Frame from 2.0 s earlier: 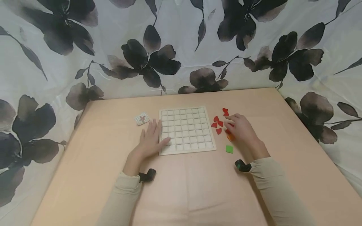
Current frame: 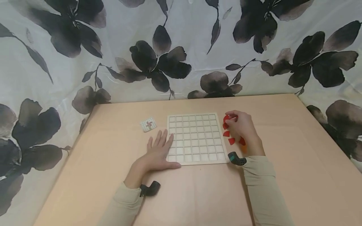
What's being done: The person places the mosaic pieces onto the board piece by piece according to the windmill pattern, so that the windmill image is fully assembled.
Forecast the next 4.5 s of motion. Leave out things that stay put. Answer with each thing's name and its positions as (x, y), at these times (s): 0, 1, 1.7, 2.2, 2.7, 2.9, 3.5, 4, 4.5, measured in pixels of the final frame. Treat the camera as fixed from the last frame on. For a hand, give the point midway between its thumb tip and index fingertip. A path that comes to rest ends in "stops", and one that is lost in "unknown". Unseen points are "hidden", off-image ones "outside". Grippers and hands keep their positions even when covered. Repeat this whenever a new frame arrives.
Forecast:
red quarter-circle mosaic piece: (227, 117) (198, 119) (195, 122) stops
right hand: (225, 118) (196, 119) (193, 121) (193, 122) (192, 122) (192, 122) (199, 116) (240, 116) (239, 122)

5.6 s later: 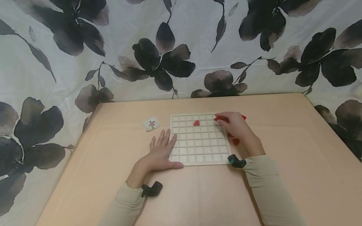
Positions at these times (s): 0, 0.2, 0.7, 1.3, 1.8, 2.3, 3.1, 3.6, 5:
red quarter-circle mosaic piece: (218, 118) (207, 122) (198, 130) stops
right hand: (216, 119) (206, 123) (197, 132) (197, 131) (197, 129) (198, 128) (197, 126) (201, 124) (230, 125)

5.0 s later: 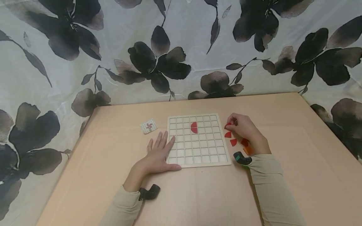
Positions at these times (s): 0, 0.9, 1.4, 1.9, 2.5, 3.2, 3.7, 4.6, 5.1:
red quarter-circle mosaic piece: (228, 125) (212, 123) (205, 126) (206, 124) (201, 130) stops
right hand: (227, 126) (211, 121) (202, 127) (202, 126) (197, 132) (200, 136) (198, 130) (200, 130) (201, 130)

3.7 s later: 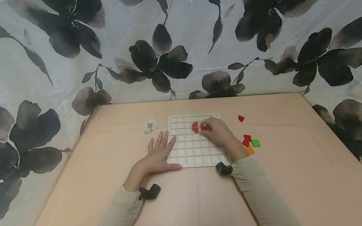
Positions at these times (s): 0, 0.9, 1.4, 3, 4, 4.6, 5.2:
red quarter-circle mosaic piece: (241, 118) (241, 118) (241, 118) (239, 120) (236, 120) (218, 122) (210, 126)
right hand: (199, 130) (201, 130) (202, 130) (236, 121) (234, 121) (215, 122) (208, 127)

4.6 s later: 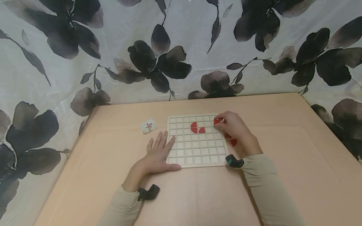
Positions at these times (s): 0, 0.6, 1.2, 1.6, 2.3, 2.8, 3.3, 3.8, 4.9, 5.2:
red quarter-circle mosaic piece: (217, 122) (209, 126) (209, 128) stops
red quarter-circle mosaic piece: (247, 137) (247, 137) (247, 137) (247, 137) (247, 137) (247, 137) (247, 137) (246, 136) (233, 126) (225, 119)
right hand: (214, 123) (207, 128) (206, 129) (207, 129) (207, 129) (206, 128) (235, 130) (242, 136) (231, 128) (221, 121)

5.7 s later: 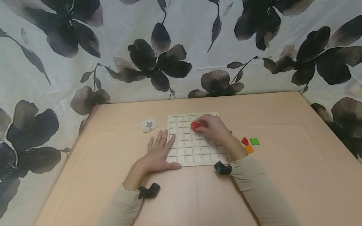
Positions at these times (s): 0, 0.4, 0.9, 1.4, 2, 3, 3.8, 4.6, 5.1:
red quarter-circle mosaic piece: (197, 126) (191, 131) (189, 133) (186, 134) (188, 134) stops
right hand: (195, 127) (188, 133) (186, 133) (182, 134) (186, 133) (188, 133) (226, 134) (227, 130) (224, 130)

